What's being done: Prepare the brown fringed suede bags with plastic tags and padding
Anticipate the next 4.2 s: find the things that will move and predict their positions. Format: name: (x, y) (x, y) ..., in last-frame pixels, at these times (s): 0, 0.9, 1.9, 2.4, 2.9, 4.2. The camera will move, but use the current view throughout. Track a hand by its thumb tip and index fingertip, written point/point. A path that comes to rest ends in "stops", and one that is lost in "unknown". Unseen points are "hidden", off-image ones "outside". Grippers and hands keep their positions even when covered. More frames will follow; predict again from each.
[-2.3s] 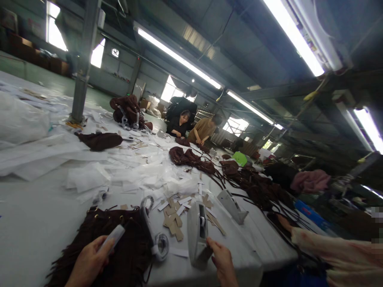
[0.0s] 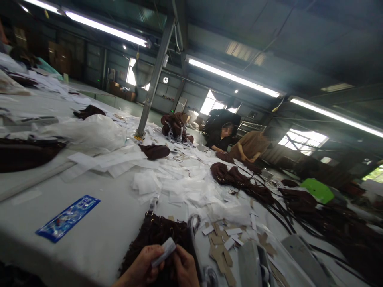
white padding wrap: (165, 251) (167, 261) (168, 263) (168, 261) (167, 258) (168, 252)
left hand: (166, 245)/(164, 258) (166, 265)/(165, 267) (167, 270)/(164, 264) (166, 271)/(163, 263) (168, 261)/(166, 261) (164, 254)/(163, 260)
right hand: (173, 248)/(168, 256) (221, 263)/(219, 258) outside outside (183, 285)/outside (166, 260)/(162, 265)

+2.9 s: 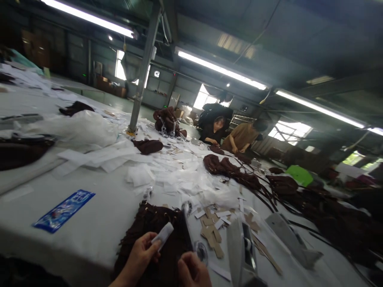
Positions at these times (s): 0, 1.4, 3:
brown fringed suede bag: (156, 242) (156, 242) (172, 217)
left hand: (163, 237)/(162, 239) (159, 231)/(159, 238) (161, 213)/(164, 218)
right hand: (176, 253)/(176, 261) (161, 237)/(158, 242) (208, 205)/(204, 202)

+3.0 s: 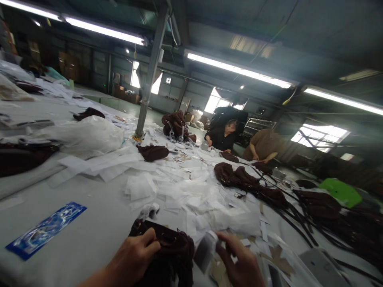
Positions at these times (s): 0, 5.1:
brown fringed suede bag: (165, 255) (146, 172)
left hand: (151, 247)/(155, 254) (130, 168)/(134, 166)

